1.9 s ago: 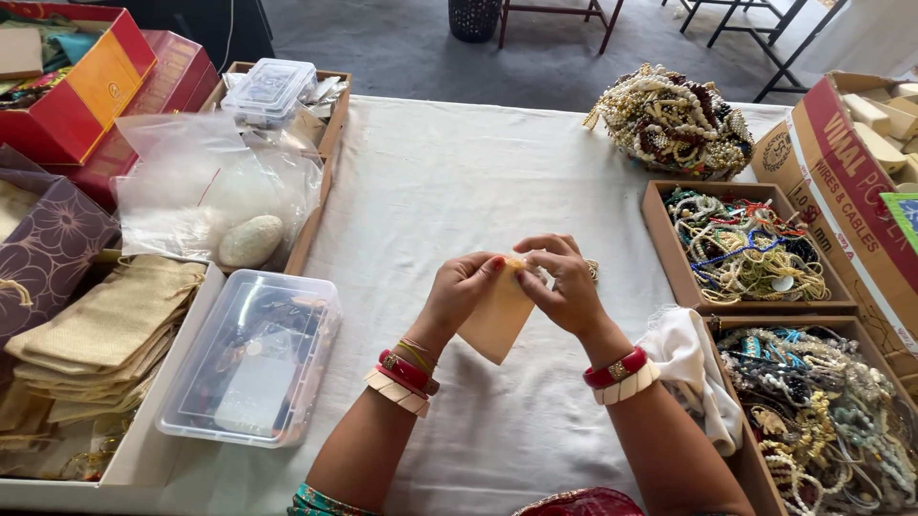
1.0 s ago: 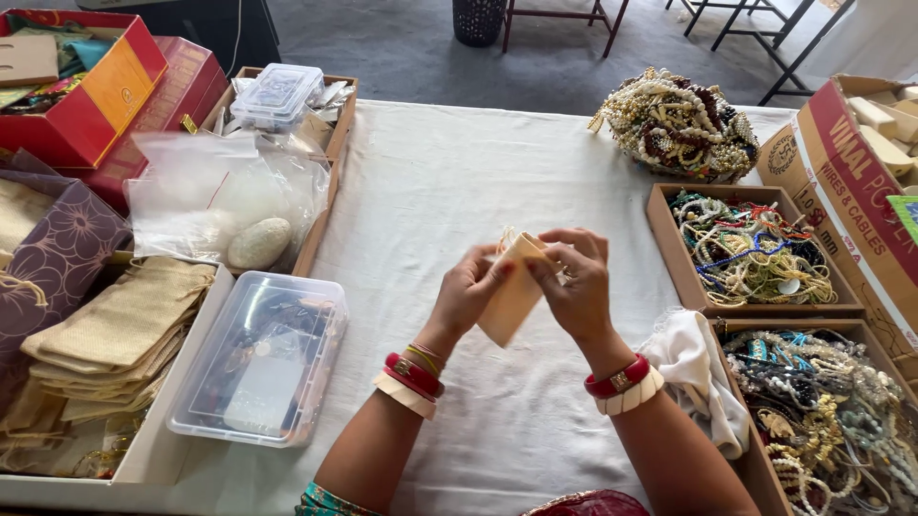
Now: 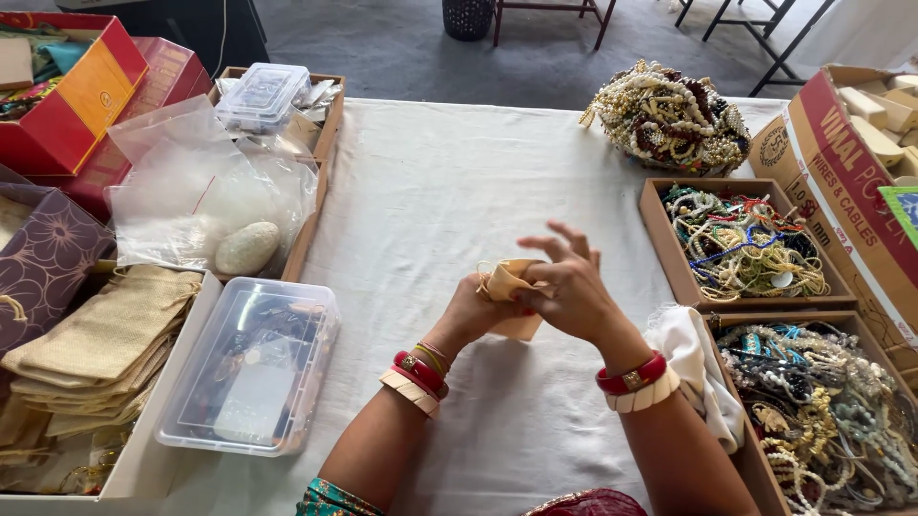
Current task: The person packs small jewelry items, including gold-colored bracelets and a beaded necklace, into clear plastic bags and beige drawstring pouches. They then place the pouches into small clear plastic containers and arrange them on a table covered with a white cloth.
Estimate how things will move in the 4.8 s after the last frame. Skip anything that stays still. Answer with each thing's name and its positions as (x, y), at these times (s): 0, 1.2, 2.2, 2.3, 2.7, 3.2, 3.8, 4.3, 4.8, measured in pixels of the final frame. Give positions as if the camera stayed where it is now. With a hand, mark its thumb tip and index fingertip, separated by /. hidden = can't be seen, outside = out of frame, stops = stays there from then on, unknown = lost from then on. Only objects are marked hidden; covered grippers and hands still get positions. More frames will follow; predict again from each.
beige drawstring pouch: (515, 298) (518, 287) (499, 265) (499, 263) (501, 262) (510, 269) (493, 261) (489, 267) (485, 273)
left hand: (531, 304)/(526, 285) (508, 268)/(492, 243) (495, 280)/(499, 236) (494, 279)/(500, 236) (500, 280)/(500, 240) (504, 271)/(488, 239) (407, 291)/(386, 268) outside outside
right hand: (519, 291)/(517, 272) (568, 235)/(556, 240) (506, 288)/(503, 247) (506, 287)/(504, 246) (507, 274)/(511, 255) (515, 264)/(514, 246) (493, 269)/(499, 252) unknown

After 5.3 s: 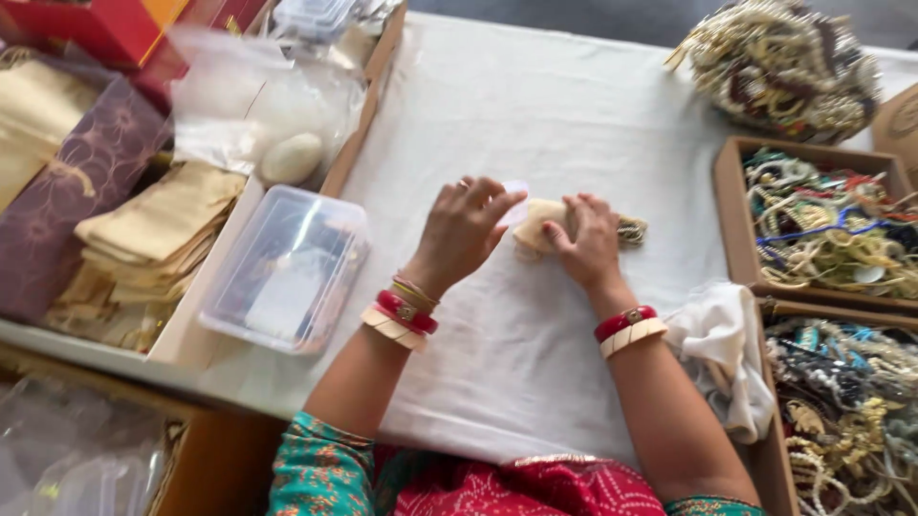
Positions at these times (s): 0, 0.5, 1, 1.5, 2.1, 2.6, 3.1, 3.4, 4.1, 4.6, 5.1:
beige drawstring pouch: (541, 226) (563, 213) (533, 214) (495, 240) (496, 248) (489, 259) (482, 260) (498, 258) (494, 251) (493, 251) (497, 212)
small clear plastic container: (506, 205) (480, 210) (480, 221) (493, 226) (506, 236) (505, 245) (505, 247) (501, 250) (494, 253) (493, 252) (498, 213)
left hand: (503, 229)/(519, 193) (481, 235)/(468, 174) (477, 207)/(463, 182) (486, 200)/(484, 197) (494, 201)/(502, 206) (497, 212)/(505, 211) (497, 220)/(505, 213) (491, 242)/(504, 209) (479, 278)/(478, 258) (479, 272)/(478, 259) (466, 196)/(460, 196)
right hand: (552, 221)/(569, 197) (567, 218)/(585, 196) (542, 227)/(560, 218) (507, 240)/(517, 220) (516, 232)/(514, 214) (510, 240)/(490, 230) (506, 248)/(490, 240) (549, 223)/(546, 219) (517, 283)/(520, 270) (516, 282)/(517, 265) (517, 244)/(522, 213)

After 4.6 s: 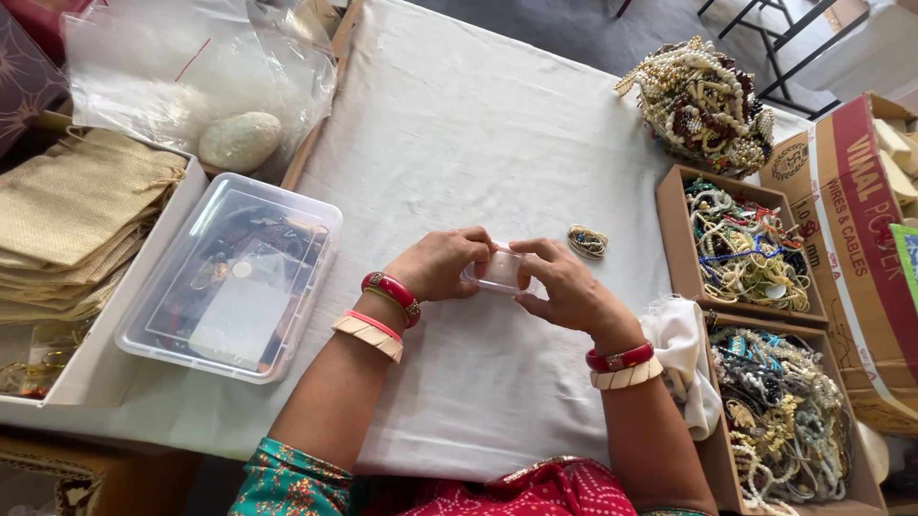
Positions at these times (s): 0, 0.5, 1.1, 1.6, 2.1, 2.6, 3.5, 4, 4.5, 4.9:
beige drawstring pouch: (499, 269) (492, 226) (412, 79) (427, 71) stops
small clear plastic container: (499, 271) (494, 228) (414, 80) (427, 72) stops
small clear plastic bag: hidden hidden hidden hidden hidden hidden hidden outside (522, 121) (507, 181)
left hand: (473, 290)/(473, 276) (460, 208)/(452, 208) (437, 191)/(433, 197) (441, 184)/(438, 192) (437, 194)/(434, 205) (469, 211)/(458, 219) (140, 30)/outside outside (469, 127)/(464, 125) (473, 180)/(463, 162)
right hand: (517, 302)/(521, 285) (506, 261)/(514, 229) (425, 103)/(428, 92) (440, 166)/(465, 129) (537, 425)/(517, 401) (600, 268)/(608, 229) (498, 241)/(496, 234) (495, 234)/(489, 232) (606, 192)/(547, 172) (539, 197)/(541, 188)

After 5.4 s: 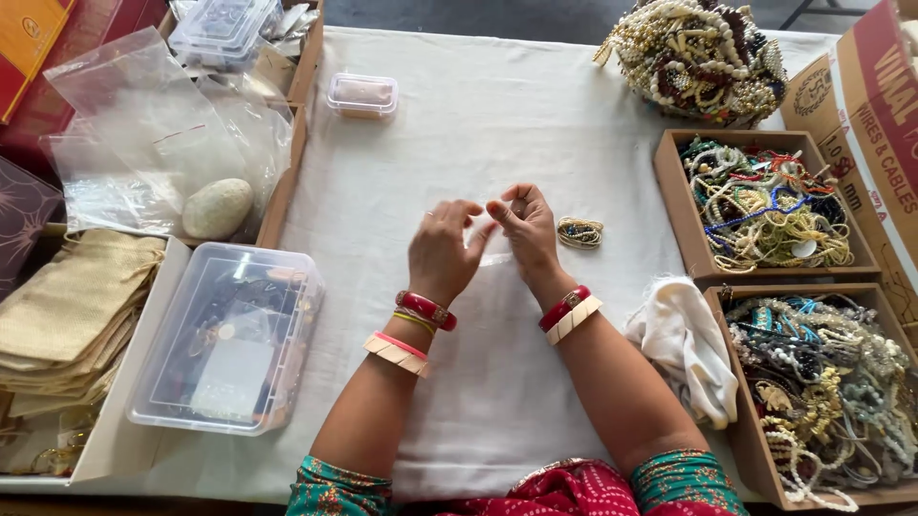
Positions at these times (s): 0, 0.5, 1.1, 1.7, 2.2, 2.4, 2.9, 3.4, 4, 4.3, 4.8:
small clear plastic bag: (488, 236) (499, 235) (488, 219) (505, 213) (475, 225) (480, 230) (422, 203) (414, 207) (443, 207) (439, 206) (447, 207)
coiled gold and dark beaded jewelry: (579, 232) (579, 232) (579, 232) (579, 232) (579, 232) (579, 232) (579, 232) (583, 229) (513, 229) (480, 213) (492, 217)
left hand: (492, 229)/(477, 213) (495, 225)/(483, 225) (472, 208)/(465, 211) (508, 230)/(502, 229) (441, 207)/(428, 156) (462, 203)/(450, 154) (370, 179)/(369, 156) (351, 185)/(364, 164) (380, 185)/(393, 169) (373, 190)/(398, 174) (379, 206)/(435, 180)
right hand: (491, 201)/(503, 194) (535, 182)/(519, 188) (508, 196)/(503, 194) (518, 227)/(481, 195) (466, 239)/(448, 202) (460, 238)/(448, 194) (501, 217)/(503, 225) (575, 245)/(583, 197) (510, 232)/(508, 224) (477, 229)/(479, 205) (473, 235)/(489, 163)

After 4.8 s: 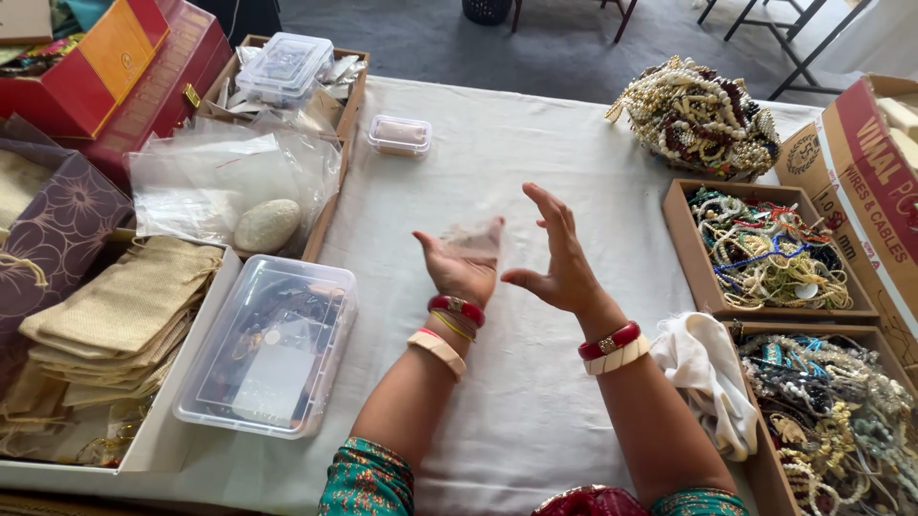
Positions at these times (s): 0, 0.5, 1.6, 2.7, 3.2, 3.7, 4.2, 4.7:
small clear plastic bag: (470, 239) (538, 230) (539, 228) (531, 238) (535, 230) (551, 248) (511, 248) (510, 248)
coiled gold and dark beaded jewelry: (519, 247) (528, 251) (523, 239) (533, 246) (527, 260) (548, 267) (529, 258) (528, 260)
left hand: (409, 234)/(460, 214) (510, 239)/(513, 226) (491, 225)/(496, 213) (479, 227)/(481, 225) (488, 231)/(488, 225) (489, 227)/(456, 203) (477, 240)/(478, 214) (477, 238)/(469, 233)
right hand: (504, 261)/(525, 197) (568, 208)/(559, 193) (557, 225)/(573, 198) (541, 231)/(546, 233) (550, 233)/(549, 236) (570, 233)/(575, 231) (538, 245)/(543, 214) (533, 252)/(538, 239)

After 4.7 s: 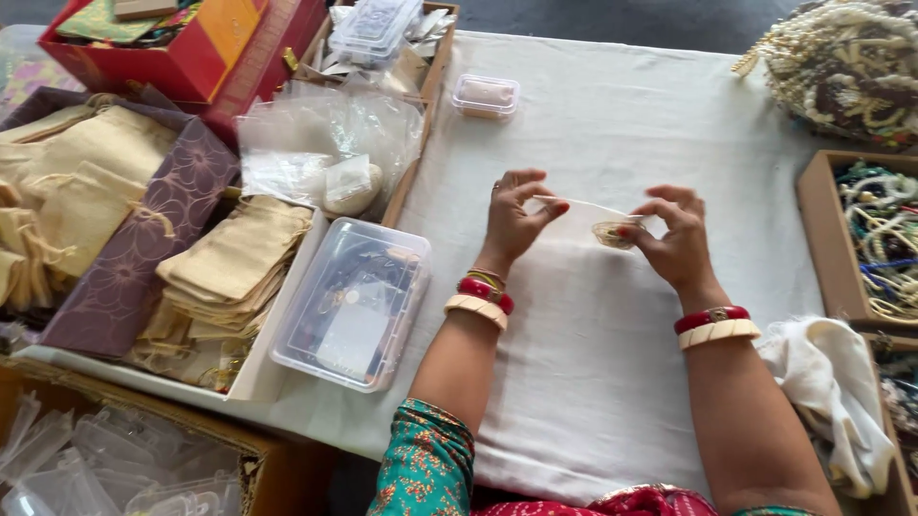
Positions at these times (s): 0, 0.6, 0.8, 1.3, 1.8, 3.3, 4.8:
small clear plastic bag: (597, 218) (593, 191) (601, 200) (607, 201) (612, 212) (584, 196) (599, 213)
coiled gold and dark beaded jewelry: (615, 234) (592, 223) (588, 237) (595, 227) (608, 219) (586, 206) (602, 221)
left hand: (560, 204)/(551, 199) (574, 187)/(580, 181) (584, 196)/(580, 193) (598, 213)/(603, 180) (609, 218)/(602, 196) (568, 183)/(580, 182) (595, 219)/(601, 187)
right hand: (624, 223)/(632, 210) (626, 204)/(625, 212) (630, 205)/(639, 193) (615, 220)/(618, 187) (632, 210)/(632, 201) (616, 207)/(614, 195) (614, 213)/(610, 195)

